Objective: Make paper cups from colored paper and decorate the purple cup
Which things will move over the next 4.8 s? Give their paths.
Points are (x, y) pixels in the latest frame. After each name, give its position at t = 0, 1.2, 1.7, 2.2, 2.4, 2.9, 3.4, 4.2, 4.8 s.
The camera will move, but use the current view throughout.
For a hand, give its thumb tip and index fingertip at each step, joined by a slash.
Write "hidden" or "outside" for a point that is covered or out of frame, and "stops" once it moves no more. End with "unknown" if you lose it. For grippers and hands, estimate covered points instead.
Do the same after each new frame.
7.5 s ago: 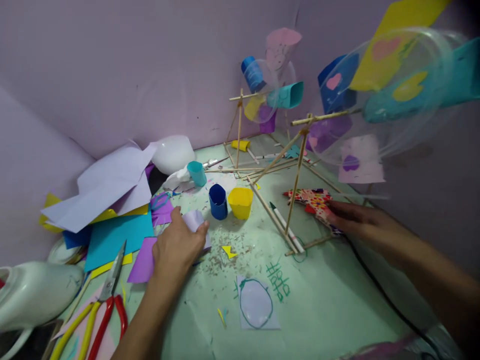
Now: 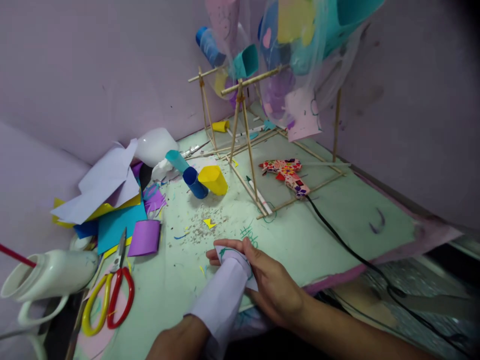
lavender paper tube: (222, 297) (214, 315) (224, 267) (210, 271) (214, 254) (193, 266) (213, 259) (217, 254) (217, 254)
lavender paper square with drawn circle: (239, 268) (231, 282) (242, 270) (229, 264) (224, 262) (212, 256) stops
left hand: (237, 276)/(242, 281) (234, 291)/(256, 273) unknown
right hand: (241, 236)/(216, 245) (235, 261)/(209, 264) (235, 234)/(212, 240) (217, 226)/(206, 244) (230, 223)/(232, 210) (207, 285)/(193, 261) (215, 272)/(231, 287) (218, 277)/(201, 244) (217, 291)/(198, 221)

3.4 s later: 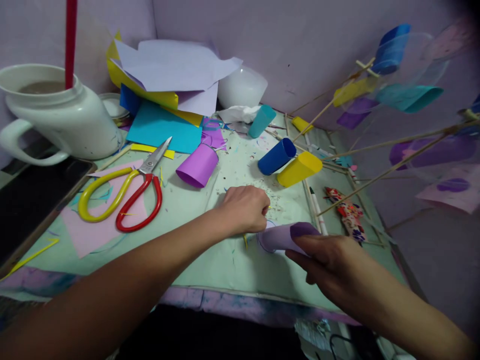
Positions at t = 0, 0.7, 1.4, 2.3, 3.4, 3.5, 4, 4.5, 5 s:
lavender paper tube: (288, 237) (292, 235) (292, 235) (292, 235) (304, 226) (302, 225) (285, 200) (275, 201) (277, 199)
lavender paper square with drawn circle: (266, 238) (266, 238) (266, 238) (266, 238) (285, 213) (283, 212) (276, 207) (272, 204) (274, 204)
patterned hot glue gun: (347, 212) (347, 212) (347, 212) (347, 212) (347, 212) (347, 212) (347, 212) (345, 203) (400, 239)
left hand: (259, 218)/(260, 219) (256, 214)/(262, 217) (289, 248)/(316, 202) (302, 231)/(297, 189) unknown
right hand: (287, 250)/(297, 274) (333, 265)/(333, 223) (352, 282)/(383, 203) (426, 257)/(390, 191) (391, 224)/(313, 199) (387, 226)/(311, 199) (374, 227)/(311, 197) (347, 216)/(350, 220) (391, 249)/(381, 244)

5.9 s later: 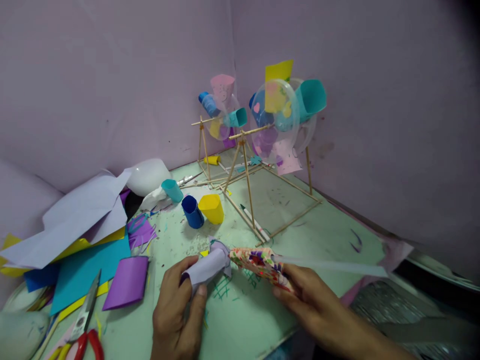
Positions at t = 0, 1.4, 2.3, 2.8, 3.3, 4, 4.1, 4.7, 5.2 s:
lavender paper tube: (206, 267) (210, 271) (206, 279) (211, 294) (205, 299) (197, 305) (201, 308) (194, 300) (222, 262)
lavender paper square with drawn circle: (222, 254) (228, 259) (223, 279) (220, 303) (225, 311) (225, 311) (225, 311) (225, 311) (226, 273)
patterned hot glue gun: (263, 264) (263, 263) (296, 227) (279, 204) stops
left hand: (200, 287)/(208, 272) (205, 295)/(214, 289) (199, 299)/(206, 290) (208, 304)/(210, 290) (142, 281)/(150, 269) (154, 291)/(158, 275) (154, 289)/(158, 274) (143, 286)/(150, 275) (147, 287)/(152, 272)
right hand: (272, 285)/(253, 272) (269, 282)/(253, 265) (296, 248)/(295, 245) (283, 208)/(284, 210) (276, 257)/(263, 228) (198, 339)/(158, 297) (200, 329)/(165, 294) (213, 340)/(192, 256) (229, 271)/(214, 232)

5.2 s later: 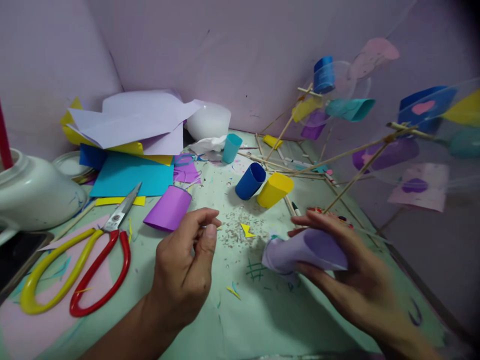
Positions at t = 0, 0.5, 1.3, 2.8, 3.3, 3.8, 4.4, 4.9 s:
lavender paper tube: (306, 251) (287, 258) (296, 256) (277, 228) (266, 232) (282, 246) (270, 246) (276, 268)
lavender paper square with drawn circle: (271, 256) (262, 259) (301, 282) (283, 245) (293, 238) (311, 244) (301, 246) (319, 285)
left hand: (211, 226)/(216, 214) (223, 237)/(229, 244) (288, 265)/(283, 243) (294, 250)/(265, 198) unknown
right hand: (296, 261)/(307, 214) (310, 296)/(320, 218) (303, 294)/(293, 235) (282, 207)/(271, 211) (299, 200)/(272, 204) (319, 213)/(269, 201) (316, 214)/(268, 200) (377, 248)/(355, 227)

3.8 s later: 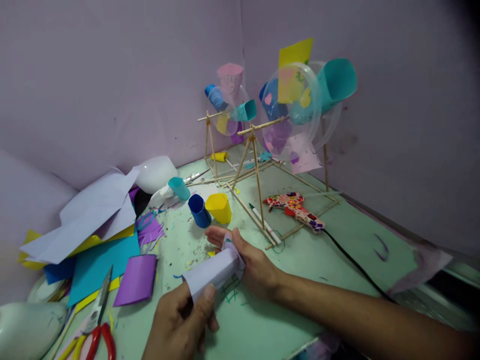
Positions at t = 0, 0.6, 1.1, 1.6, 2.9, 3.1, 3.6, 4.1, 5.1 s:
lavender paper tube: (212, 274) (212, 276) (210, 299) (241, 299) (227, 296) (228, 296) (223, 294) (231, 297) (225, 301)
lavender paper square with drawn circle: (235, 258) (234, 262) (239, 298) (267, 299) (259, 298) (251, 302) hidden hidden (234, 320)
left hand: (219, 283)/(214, 329) (215, 277)/(228, 314) (218, 326)/(204, 351) (246, 327)/(253, 338) (202, 302)/(196, 259) (228, 312)/(225, 272) (235, 311)/(234, 292) (238, 316)/(235, 300) (222, 303)/(229, 301)
right hand: (234, 226)/(208, 230) (234, 227)/(210, 228) (268, 240)/(256, 227) (269, 250)/(265, 246) (265, 271)/(260, 244) (238, 341)/(230, 261) outside/(216, 309) (225, 323)/(209, 265) (233, 296)/(225, 286)

